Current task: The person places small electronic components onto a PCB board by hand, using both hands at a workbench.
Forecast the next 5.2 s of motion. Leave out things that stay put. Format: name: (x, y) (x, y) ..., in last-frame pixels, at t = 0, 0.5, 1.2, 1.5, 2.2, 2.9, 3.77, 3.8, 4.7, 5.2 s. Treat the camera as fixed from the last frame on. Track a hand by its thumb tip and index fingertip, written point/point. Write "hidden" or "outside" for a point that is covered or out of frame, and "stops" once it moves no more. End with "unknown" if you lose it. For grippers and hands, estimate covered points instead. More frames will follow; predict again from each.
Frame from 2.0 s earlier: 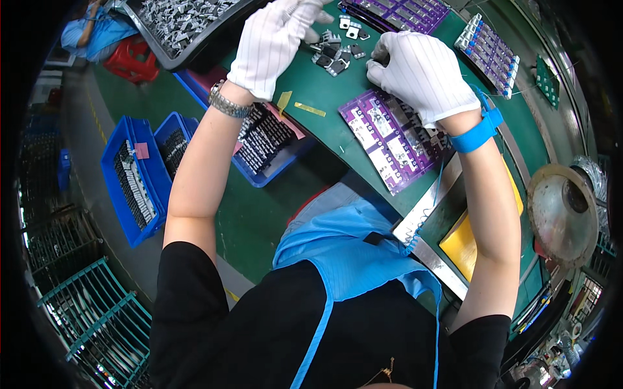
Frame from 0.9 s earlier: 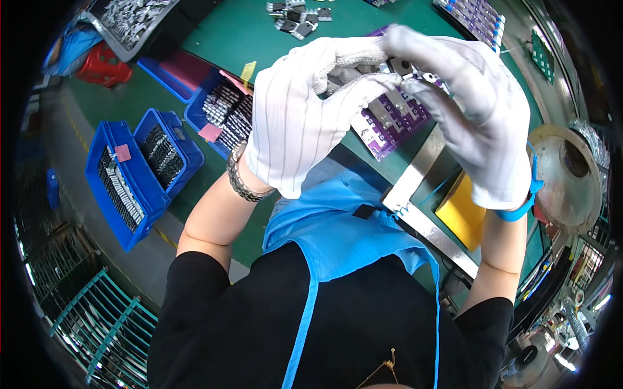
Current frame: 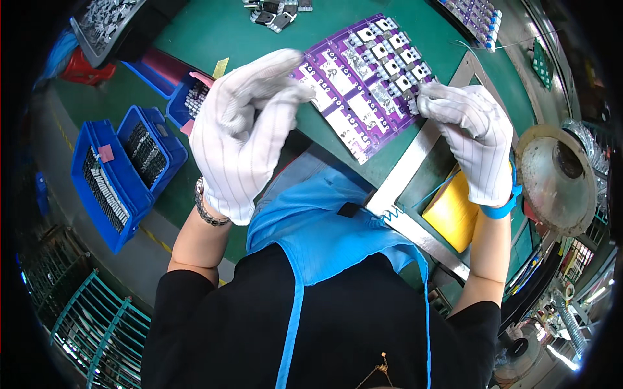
left hand: (283, 96)/(287, 59) (260, 88)/(260, 68) (258, 85)/(258, 71) (257, 83)/(257, 66) (258, 90)/(261, 73) (271, 94)/(273, 70) (384, 99)/(380, 85) (385, 98)/(381, 85) (378, 98)/(381, 87) (370, 99)/(381, 85)
right hand: (437, 124)/(424, 105) (438, 123)/(430, 111) (436, 123)/(417, 107) (439, 121)/(417, 105) (421, 91)/(405, 64) (437, 77)/(417, 58) (438, 90)/(441, 51) (444, 89)/(447, 50) (441, 99)/(436, 68) (413, 114)/(407, 83)

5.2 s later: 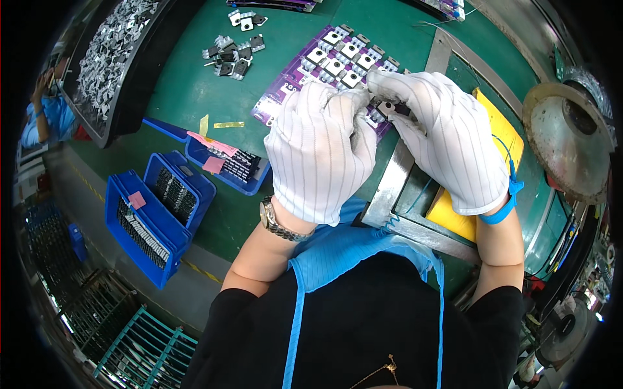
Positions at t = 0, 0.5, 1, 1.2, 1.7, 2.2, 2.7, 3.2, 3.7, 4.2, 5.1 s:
small black and silver transistor: (387, 107) (379, 107) (371, 107) (386, 108) stops
small black and silver transistor: hidden hidden hidden hidden hidden (283, 74) (301, 76) (303, 78) (307, 76) (304, 77) (309, 73)
left hand: (349, 114)/(353, 98) (347, 120)/(358, 99) (255, 71)/(244, 57) (245, 67)/(241, 64) (246, 68)/(239, 62) (250, 75)/(277, 70) (204, 91)/(210, 67) (218, 96)/(221, 78) (226, 96)/(223, 74) (228, 97)/(227, 73) (229, 101)/(229, 71)
right hand: (397, 117)/(379, 88) (410, 124)/(373, 100) (402, 126)/(369, 102) (420, 96)/(404, 66) (446, 69)/(446, 19) (300, 85)/(257, 48) (338, 67)/(306, 62) (342, 64)/(311, 65) (351, 57)/(312, 61) (335, 63)/(310, 63) (346, 54)/(316, 57)

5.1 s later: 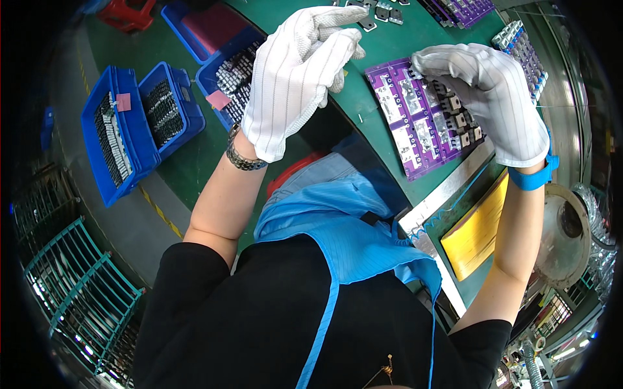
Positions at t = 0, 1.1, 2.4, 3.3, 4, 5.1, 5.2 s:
left hand: (340, 43)/(350, 17) (341, 47)/(350, 23) (351, 45)/(365, 25) (349, 47)/(364, 23) (347, 46)/(364, 25) (323, 3)/outside outside
right hand: (451, 78)/(430, 63) (456, 75)/(433, 64) (459, 83)/(429, 70) (446, 82)/(429, 56) (456, 65)/(446, 38) (478, 66)/(476, 36) (489, 73)/(486, 42)

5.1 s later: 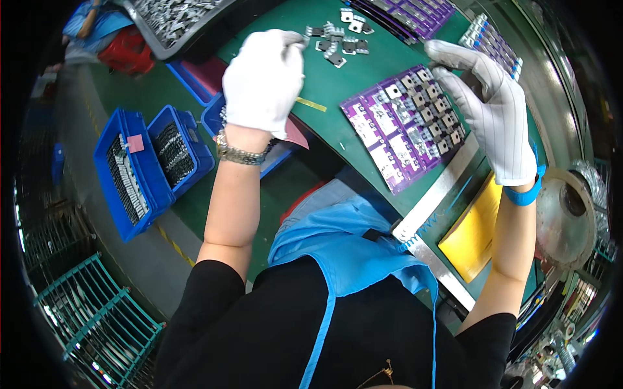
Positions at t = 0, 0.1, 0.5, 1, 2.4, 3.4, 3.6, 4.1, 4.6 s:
small black and silver transistor: (304, 42) (299, 38) (423, 53) (462, 63) (412, 90) (394, 113) (393, 114) (394, 111) (398, 108)
left hand: (299, 46)/(294, 38) (288, 45)/(287, 35) (394, 75)/(402, 53) (394, 113)/(421, 77) (380, 107)/(397, 70) (329, 99)/(319, 57) (329, 95)/(319, 58) (332, 95)/(325, 59) (321, 76)/(310, 40)
right hand: (438, 75)/(431, 47) (449, 79)/(442, 49) (422, 64)/(422, 45) (469, 72)/(467, 50) (431, 106)/(421, 90) (413, 119)/(402, 110) (416, 118)/(401, 110) (416, 118)/(401, 109) (411, 117)/(404, 106)

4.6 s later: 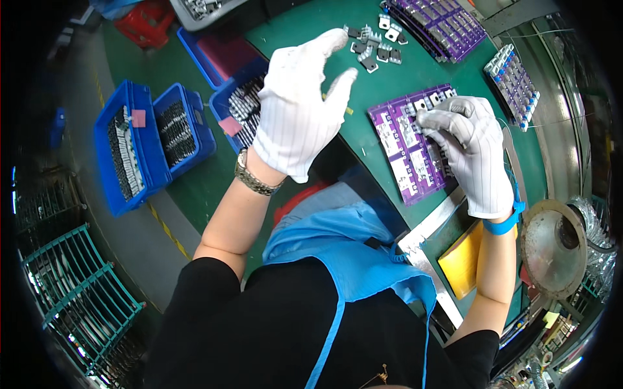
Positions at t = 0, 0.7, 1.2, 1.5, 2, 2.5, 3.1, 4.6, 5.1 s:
small black and silver transistor: hidden (408, 95) (447, 143) (424, 142) (426, 137) (431, 137) stops
small black and silver transistor: hidden hidden hidden hidden hidden (352, 46) (481, 128) (429, 158) (435, 152)
left hand: (348, 76)/(344, 38) (397, 79)/(400, 63) (361, 85)/(355, 37) (349, 97)/(359, 59) (352, 97)/(364, 57) (360, 55)/(346, 46) (428, 119)/(442, 89) (351, 83)/(366, 45) (367, 33)/(366, 21)
right hand: (429, 132)/(425, 120) (458, 110)/(450, 76) (453, 149)/(454, 133) (445, 160)/(430, 140) (448, 154)/(427, 136) (478, 148)/(465, 126) (486, 132)/(473, 105) (455, 174)/(433, 161) (498, 151)/(508, 124)

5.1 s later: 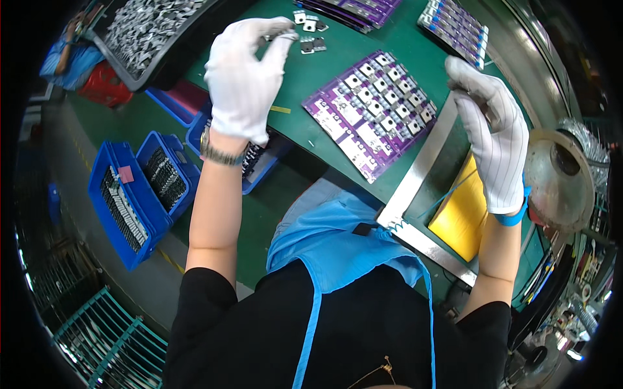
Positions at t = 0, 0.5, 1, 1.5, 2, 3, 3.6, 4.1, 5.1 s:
small black and silver transistor: (288, 35) (412, 108) (408, 132) (396, 146) (396, 144) (393, 146) (400, 140) stops
left hand: (287, 36)/(283, 25) (391, 118)/(388, 97) (358, 164)/(389, 118) (356, 162)/(386, 123) (315, 150)/(311, 92) (330, 136)/(333, 85) (368, 158)/(379, 119) (362, 157)/(364, 112) (350, 132)/(367, 106)
right hand: (453, 99)/(451, 68) (417, 119)/(418, 88) (424, 139)/(417, 120) (424, 157)/(399, 138) (423, 155)/(398, 135) (414, 164)/(400, 144) (415, 129)/(394, 110) (411, 139)/(392, 122) (409, 116)/(401, 111)

